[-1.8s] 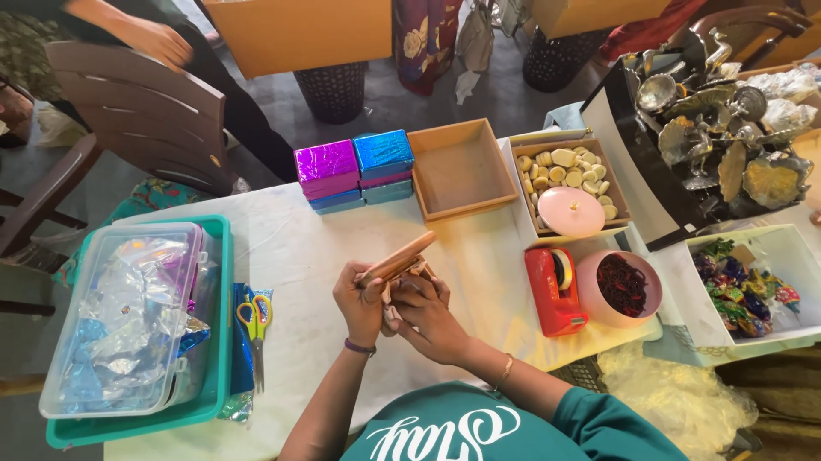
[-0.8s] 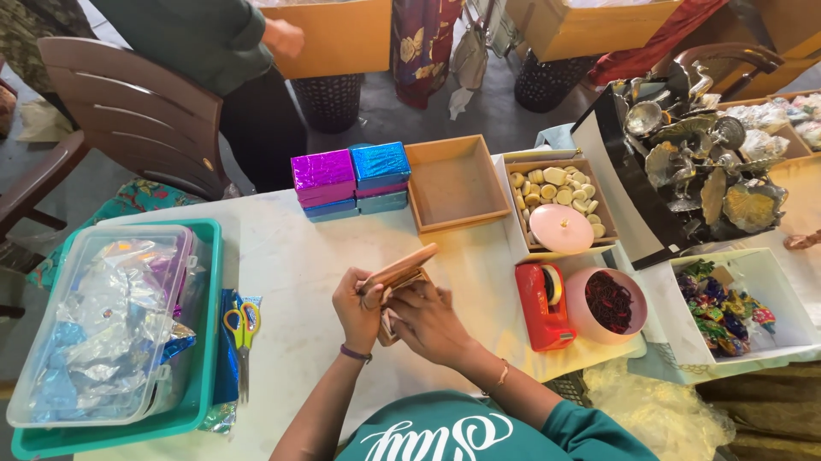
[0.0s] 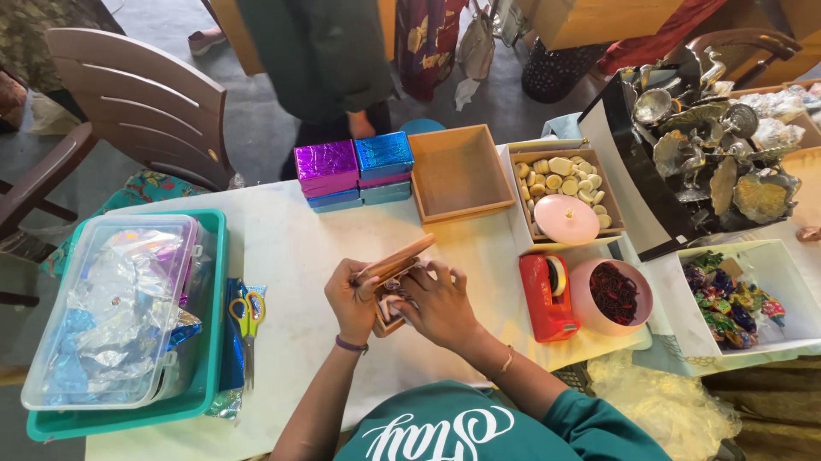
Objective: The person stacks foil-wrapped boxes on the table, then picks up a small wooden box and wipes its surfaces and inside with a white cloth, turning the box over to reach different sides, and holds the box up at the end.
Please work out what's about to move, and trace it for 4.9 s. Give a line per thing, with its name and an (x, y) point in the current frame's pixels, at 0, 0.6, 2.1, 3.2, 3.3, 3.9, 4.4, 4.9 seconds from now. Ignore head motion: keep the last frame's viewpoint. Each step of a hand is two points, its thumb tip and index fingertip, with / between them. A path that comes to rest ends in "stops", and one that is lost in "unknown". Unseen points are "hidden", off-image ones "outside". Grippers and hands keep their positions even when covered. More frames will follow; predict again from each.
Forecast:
small hinged wooden box: (399, 282) (403, 288) (401, 279) (411, 295) (413, 298) (407, 287) (403, 284) (400, 285)
white cloth: (395, 300) (398, 316) (397, 273) (404, 264) (404, 261) (389, 274) (400, 268) (394, 298)
left hand: (381, 270)/(368, 271) (384, 280)/(372, 281) (370, 261)/(384, 264) (375, 266)/(388, 271) (377, 267)/(394, 266) (372, 262)/(388, 262) (372, 263)/(385, 268) (364, 271)/(384, 273)
right hand: (396, 304)/(397, 279) (395, 324)/(392, 311) (403, 293)/(409, 254) (408, 278)/(407, 269) (414, 264)/(420, 258) (407, 284)/(402, 263) (418, 277)/(416, 248) (394, 307)/(382, 292)

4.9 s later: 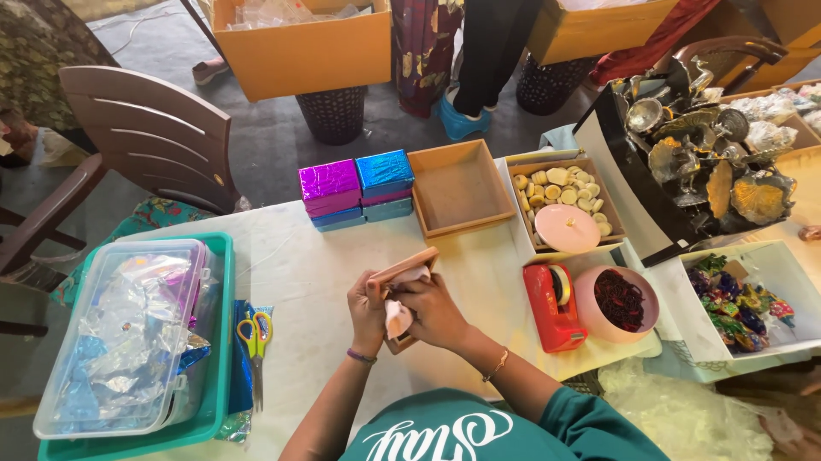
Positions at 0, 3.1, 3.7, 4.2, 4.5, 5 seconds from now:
small hinged wooden box: (405, 295) (434, 294) (422, 297) (408, 283) (414, 280) (415, 296)
white cloth: (400, 307) hidden (469, 306) (394, 279) (392, 287) (433, 256)
left hand: (370, 282)/(389, 284) (333, 432)/(333, 410) (394, 293)/(404, 280) (364, 286)/(389, 284) (365, 290)/(392, 278) (410, 292)/(411, 289)
right hand: (400, 317)/(388, 302) (427, 327)/(427, 304) (455, 323)/(443, 316) (397, 298)/(393, 273) (398, 311)/(390, 285) (439, 254)/(428, 250)

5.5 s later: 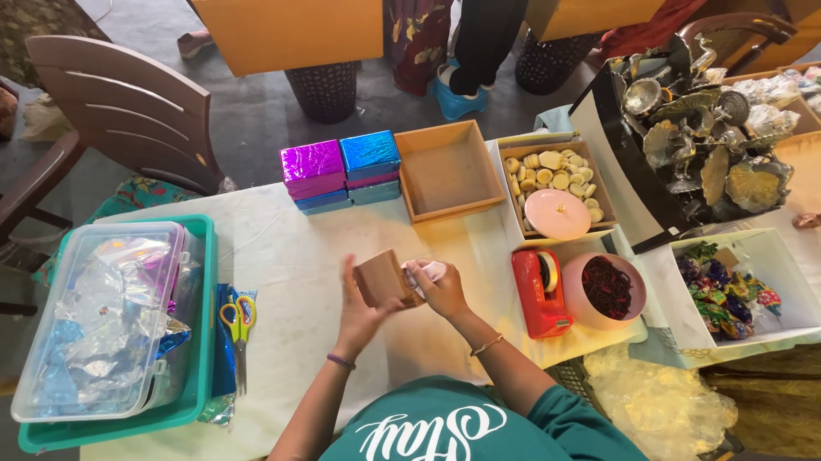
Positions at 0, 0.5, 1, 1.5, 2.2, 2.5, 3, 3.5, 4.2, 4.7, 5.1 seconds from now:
small hinged wooden box: (387, 282) (374, 286) (373, 291) (389, 291) (372, 287) (379, 286) (401, 287) (398, 286) (388, 290) stops
white cloth: (427, 273) (393, 295) (403, 276) (425, 275) (422, 263) (410, 272) (409, 269) (404, 274) (389, 272) (396, 271) (388, 281)
left hand: (395, 295)/(352, 257) (404, 312)/(356, 259) (401, 312)/(349, 262) (400, 322)/(364, 269) (352, 281)/(358, 280) (360, 285)/(361, 273) (384, 285)/(385, 282) (361, 278)/(376, 280) (365, 275)/(377, 270) (358, 275)/(371, 270) (367, 278)/(370, 285)
right hand: (412, 265)/(406, 268) (393, 299)/(397, 294) (401, 279)/(398, 272) (416, 266)/(414, 274) (395, 291)/(400, 271) (407, 292)/(419, 279) (405, 272)/(409, 259) (396, 277)/(394, 267) (390, 302)/(382, 283) (393, 296)/(394, 266) (381, 312)/(380, 302)

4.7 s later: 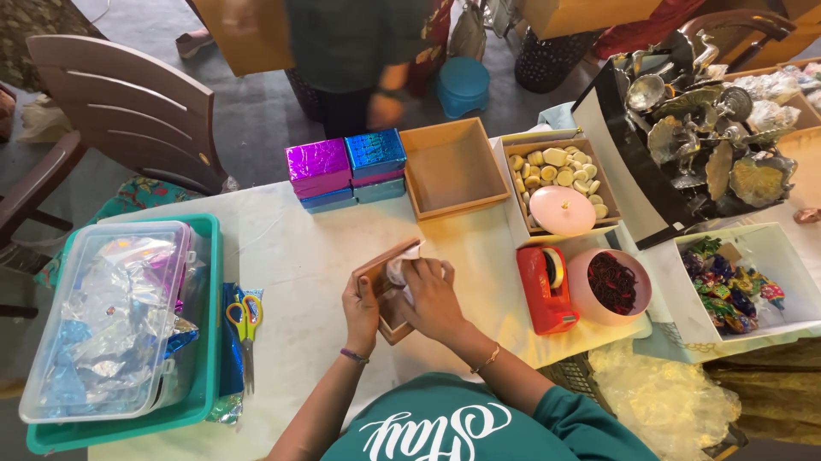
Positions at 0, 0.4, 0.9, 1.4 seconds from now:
white cloth: (402, 270) (394, 280) (394, 296) (393, 311)
left hand: (364, 275)/(376, 270) (373, 277)/(375, 285) (377, 277)/(374, 282) (386, 278)/(374, 280)
right hand: (399, 295)/(399, 265) (388, 311)/(386, 301) (393, 318)/(382, 308) (392, 316)/(393, 300)

